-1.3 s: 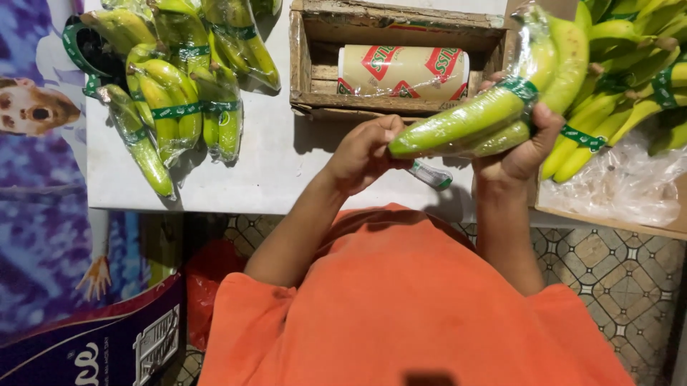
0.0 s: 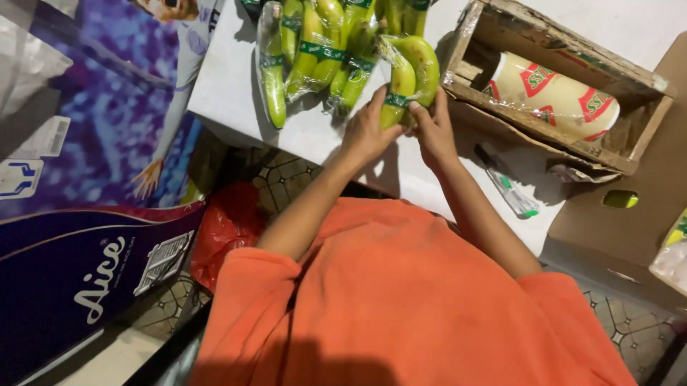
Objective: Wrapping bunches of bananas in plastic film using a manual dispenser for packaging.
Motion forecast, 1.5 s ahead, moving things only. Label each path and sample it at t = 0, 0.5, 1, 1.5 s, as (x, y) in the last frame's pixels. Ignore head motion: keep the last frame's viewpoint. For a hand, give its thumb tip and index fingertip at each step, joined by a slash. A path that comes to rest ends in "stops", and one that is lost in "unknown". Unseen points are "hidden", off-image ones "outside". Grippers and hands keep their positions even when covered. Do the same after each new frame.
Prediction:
plastic-wrapped bunch of green bananas: (406, 84) (399, 63) (396, 61) (389, 67)
left hand: (402, 128)/(390, 85) (397, 96)/(382, 63) (395, 100)/(382, 67) (396, 93)/(381, 63)
right hand: (416, 102)/(431, 79) (403, 96)/(423, 68) (404, 91)/(419, 69) (392, 86)/(405, 59)

